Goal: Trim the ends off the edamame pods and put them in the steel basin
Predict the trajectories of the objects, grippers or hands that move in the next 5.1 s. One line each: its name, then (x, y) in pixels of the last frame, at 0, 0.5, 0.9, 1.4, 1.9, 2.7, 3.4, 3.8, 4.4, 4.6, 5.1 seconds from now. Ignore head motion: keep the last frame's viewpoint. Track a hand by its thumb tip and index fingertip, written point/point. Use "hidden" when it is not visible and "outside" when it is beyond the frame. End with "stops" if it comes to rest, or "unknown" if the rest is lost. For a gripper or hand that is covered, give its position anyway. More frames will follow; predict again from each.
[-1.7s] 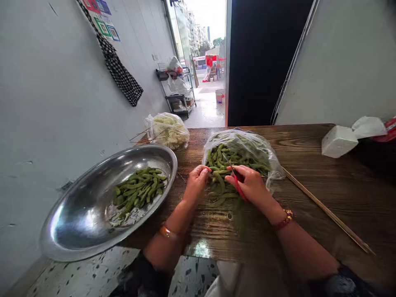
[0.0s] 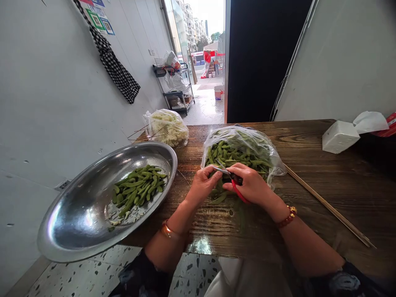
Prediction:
red-handled scissors: (233, 179) (234, 182) (234, 183) (233, 184) (233, 184) (235, 180) (232, 183) (243, 175) (239, 176) (239, 176) (236, 179)
left hand: (224, 172)/(225, 174) (228, 176)/(230, 175) (229, 178)/(229, 177) (230, 179)/(232, 179) (229, 180)/(231, 181) (219, 170)/(215, 170) (214, 164)/(212, 169) (216, 168)/(213, 171) (216, 166)/(213, 171) (222, 170)/(218, 174) (220, 168)/(217, 169)
right hand: (224, 186)/(223, 174) (224, 188)/(225, 175) (226, 186)/(225, 180) (224, 189)/(228, 183) (226, 189)/(228, 183) (223, 183)/(225, 171) (224, 186)/(229, 182) (232, 170)/(233, 165) (228, 177)/(230, 166) (227, 179)/(229, 168) (225, 179)/(227, 173)

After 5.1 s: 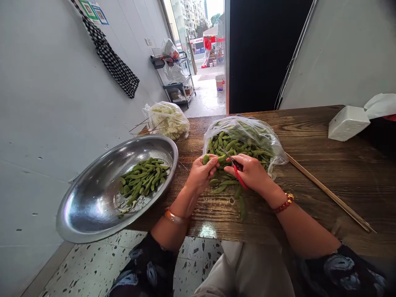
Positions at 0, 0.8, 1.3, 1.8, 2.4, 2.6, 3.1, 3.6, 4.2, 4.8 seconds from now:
red-handled scissors: (235, 169) (232, 171) (232, 170) (232, 173) (244, 163) (243, 163) (235, 169) stops
green edamame pod: hidden hidden hidden hidden (223, 158) (223, 158) (218, 166) (221, 165) stops
left hand: (219, 159)/(217, 159) (224, 162)/(223, 168) (226, 164)/(227, 167) (220, 160)/(220, 164) (215, 171)/(216, 166) (213, 168)/(215, 164) (220, 161)/(219, 160) (228, 167)/(227, 167) (223, 169)/(226, 166) (226, 169)/(228, 169)
right hand: (225, 169)/(227, 164) (223, 175)/(223, 165) (222, 175)/(223, 166) (224, 175)/(226, 171) (232, 159)/(232, 155) (232, 160)/(232, 155) (225, 172)/(226, 164) (223, 175)/(227, 169) (227, 177)/(234, 176) (226, 176)/(232, 174)

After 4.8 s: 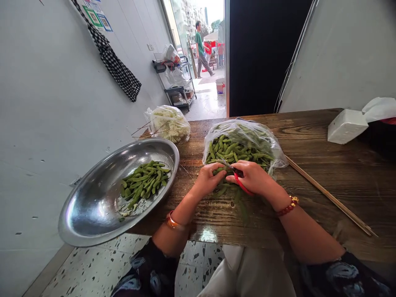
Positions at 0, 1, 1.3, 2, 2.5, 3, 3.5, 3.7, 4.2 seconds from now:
red-handled scissors: (236, 174) (234, 174) (234, 174) (242, 168) (244, 166) (240, 169) (235, 175) stops
green edamame pod: hidden hidden hidden (222, 162) (224, 158) (226, 162) (224, 169) (223, 169) (223, 173)
left hand: (227, 172)/(229, 172) (218, 164)/(212, 165) (217, 163)/(212, 167) (214, 161)/(211, 161) (217, 163)/(217, 164) (230, 170)/(228, 173) (228, 170)/(227, 172) (228, 171)/(228, 173) (230, 173)/(230, 177)
right hand: (227, 179)/(233, 177) (223, 177)/(226, 166) (224, 175)/(227, 167) (231, 165)/(233, 159) (232, 164)/(234, 158) (229, 168)/(229, 162) (227, 178)/(232, 177) stops

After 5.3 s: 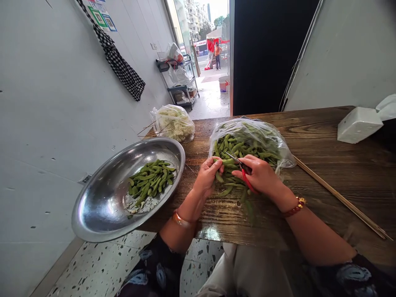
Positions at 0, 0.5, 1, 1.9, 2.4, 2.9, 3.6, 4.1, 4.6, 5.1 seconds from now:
red-handled scissors: (243, 172) (252, 164) (250, 165) (242, 171) (241, 175) (241, 176) (242, 172) (243, 172) (241, 175) (253, 163)
green edamame pod: (226, 162) (213, 168) hidden hidden hidden hidden hidden hidden hidden hidden
green edamame pod: hidden hidden (231, 167) (230, 165) (228, 168) (229, 170) (218, 161) (227, 165) (222, 164) (232, 174)
left hand: (224, 160)/(221, 164) (212, 154)/(210, 163) (230, 171)/(232, 168) (236, 170)/(232, 170) (231, 169)/(230, 170) (234, 172)/(233, 175) (221, 160)/(218, 161) (227, 163)/(223, 165) (223, 161)/(220, 165) (232, 163)/(228, 171)
right hand: (233, 172)/(235, 165) (241, 162)/(242, 155) (239, 162)/(240, 156) (232, 173)/(233, 165) (233, 176)/(237, 176) (232, 179)/(237, 176) (232, 176)/(233, 167) (232, 175)/(235, 168) (232, 177)/(236, 173) (243, 161)/(242, 156)

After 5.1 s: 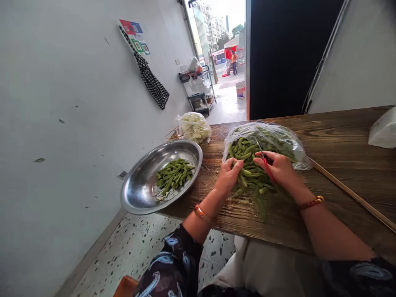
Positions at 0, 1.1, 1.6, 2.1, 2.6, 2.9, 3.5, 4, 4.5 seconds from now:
red-handled scissors: (265, 163) (281, 153) (290, 151) (281, 155) (260, 167) (261, 166) (258, 166) (253, 173) (252, 172)
left hand: (244, 160)/(240, 168) (278, 229)/(279, 210) (244, 159)/(252, 150) (245, 159)/(244, 159) (246, 163)/(244, 162) (248, 166)/(247, 167) (245, 162)/(245, 165) (248, 166)/(250, 167) (246, 165)/(242, 173)
right hand: (255, 159)/(255, 156) (271, 145)/(270, 144) (280, 141)/(278, 140) (269, 148)/(268, 145) (252, 164)/(248, 159) (251, 166)/(248, 160) (248, 169)/(248, 158) (242, 176)/(243, 167) (244, 175)/(245, 170)

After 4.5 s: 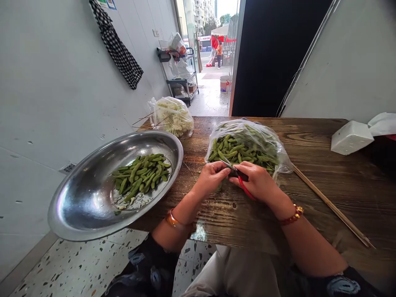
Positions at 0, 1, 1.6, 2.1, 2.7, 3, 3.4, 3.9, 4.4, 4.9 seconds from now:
red-handled scissors: (239, 177) (242, 174) (239, 176) (252, 168) (246, 172) (241, 176) (240, 178) (239, 178) (242, 174) (240, 177)
left hand: (234, 169)/(229, 177) (223, 161)/(219, 161) (224, 163)/(222, 164) unknown
right hand: (230, 179)/(231, 174) (231, 178)/(232, 166) (229, 178)/(230, 166) (240, 164)/(241, 157) (234, 172)/(235, 161) (231, 179)/(232, 167) (228, 182)/(230, 172) (230, 181)/(234, 179) (231, 178)/(232, 168) (228, 181)/(231, 168)

